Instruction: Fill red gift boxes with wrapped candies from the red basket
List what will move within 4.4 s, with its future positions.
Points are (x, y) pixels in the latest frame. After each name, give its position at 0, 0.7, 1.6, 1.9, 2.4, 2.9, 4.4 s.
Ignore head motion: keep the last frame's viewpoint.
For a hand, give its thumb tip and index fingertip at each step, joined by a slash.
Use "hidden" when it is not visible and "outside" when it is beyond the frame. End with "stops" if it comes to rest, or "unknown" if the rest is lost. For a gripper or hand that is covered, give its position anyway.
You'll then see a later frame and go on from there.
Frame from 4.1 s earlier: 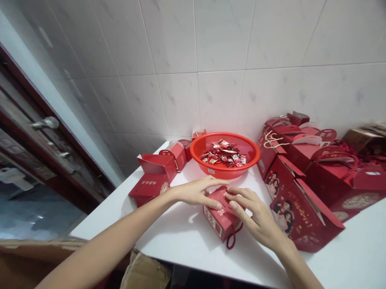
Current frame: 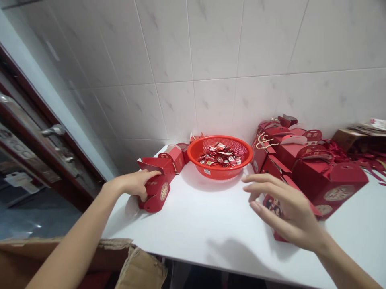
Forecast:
red gift box with round gold emblem: hidden (210, 198) (215, 201) (216, 201) (219, 203) (219, 202) (216, 187)
right hand: (256, 201)/(247, 195) (218, 202)/(209, 192) (215, 202)/(219, 179) (216, 202)/(217, 184) (219, 197)/(223, 190) (237, 196)/(229, 195) (226, 196)/(224, 194)

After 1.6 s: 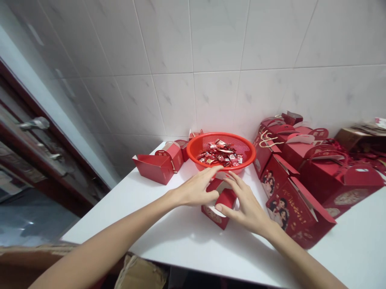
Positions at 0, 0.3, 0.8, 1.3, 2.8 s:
red gift box with round gold emblem: (218, 205) (219, 206) (222, 208) (223, 207) (219, 191)
left hand: (215, 193)/(225, 169) (207, 184)/(222, 184) (205, 192)/(229, 191) (219, 211)/(226, 176) (220, 160)/(224, 160)
right hand: (217, 206)/(221, 180) (218, 206)/(219, 185) (222, 201)/(226, 192) (242, 200)/(234, 199) (231, 199)/(228, 198)

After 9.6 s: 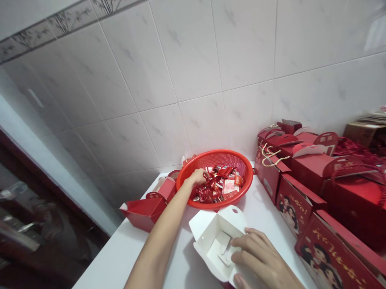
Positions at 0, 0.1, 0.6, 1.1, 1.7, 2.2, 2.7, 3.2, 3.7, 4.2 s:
red gift box with round gold emblem: (220, 247) (220, 247) (220, 247) (220, 246) (220, 246) (220, 247) (221, 246) (220, 246) (230, 250) (230, 255)
handful of wrapped candies: hidden hidden hidden hidden hidden hidden hidden (213, 177) (224, 216) (226, 250)
left hand: (208, 182)/(209, 179) (208, 179)/(210, 175) (207, 172)/(205, 175) (208, 191)/(204, 189) (209, 174)/(209, 176) (207, 185)/(213, 181) (211, 177)/(210, 180) (220, 182)/(215, 179) (236, 209)/(236, 204) (217, 234)/(222, 216)
right hand: (235, 268)/(234, 264) (236, 267)/(235, 263) (239, 265)/(236, 264) (238, 267)/(235, 264) (238, 267)/(235, 264) (241, 267)/(235, 265) (240, 269)/(236, 266) (241, 266)/(235, 263) (242, 265)/(236, 228) (240, 264)/(238, 229)

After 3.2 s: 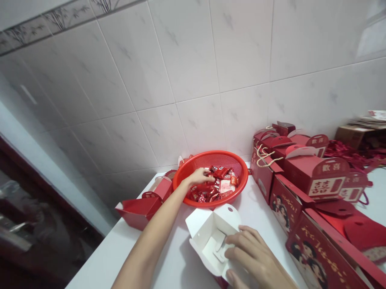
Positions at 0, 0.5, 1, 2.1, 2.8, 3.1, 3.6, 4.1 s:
red gift box with round gold emblem: (215, 243) (224, 249) (223, 257) (222, 269) (217, 277) (216, 270) (216, 270) (214, 272)
handful of wrapped candies: (209, 177) (219, 215) (220, 247) hidden hidden hidden hidden hidden
left hand: (217, 182)/(211, 179) (230, 207)/(230, 203) (212, 232)/(217, 215) (212, 283)/(218, 255) (216, 265)/(221, 247) (216, 260)/(221, 240) stops
right hand: (234, 262)/(228, 260) (235, 261)/(230, 226) (233, 261)/(231, 227) (236, 249)/(234, 225) (231, 266)/(222, 247) (229, 270)/(220, 251) (228, 270)/(220, 256) outside/(222, 247)

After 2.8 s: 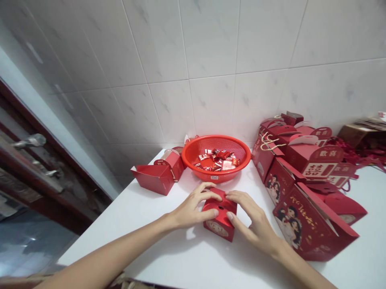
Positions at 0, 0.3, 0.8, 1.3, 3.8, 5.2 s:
red gift box with round gold emblem: (220, 215) (220, 211) (220, 210) (220, 208) (362, 196) (362, 196)
tall red gift box with slotted flap: (154, 179) (154, 179) (154, 179) (154, 179) hidden (220, 195)
right hand: (230, 212)/(225, 200) (228, 215)/(222, 203) (227, 216)/(221, 207) (215, 226)/(224, 200) (257, 211)/(250, 203) (240, 195)/(237, 184)

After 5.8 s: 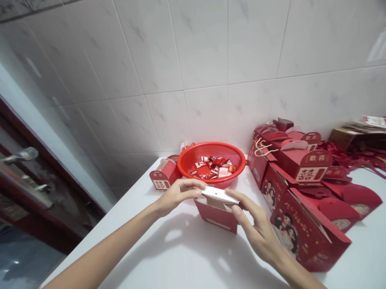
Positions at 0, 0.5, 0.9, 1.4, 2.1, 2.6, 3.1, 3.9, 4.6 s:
tall red gift box with slotted flap: (218, 210) (211, 207) (210, 206) (211, 205) (211, 205) (211, 205) (211, 206) (211, 205) (229, 202)
handful of wrapped candies: hidden hidden hidden hidden hidden hidden hidden (212, 170) (211, 152)
left hand: (203, 191)/(206, 189) (210, 181)/(212, 174) (214, 174)/(215, 169) (213, 160)/(213, 160) (209, 158)/(211, 154) (213, 159)/(215, 160) (213, 167)/(211, 169) (212, 173)/(217, 170) (216, 151)/(211, 151)
right hand: (234, 205)/(225, 192) (226, 220)/(222, 195) (230, 221)/(221, 196) (229, 220)/(221, 196) (230, 221)/(221, 196) (230, 221)/(220, 197) (231, 223)/(221, 197) (229, 226)/(225, 196) (249, 189)/(243, 181)

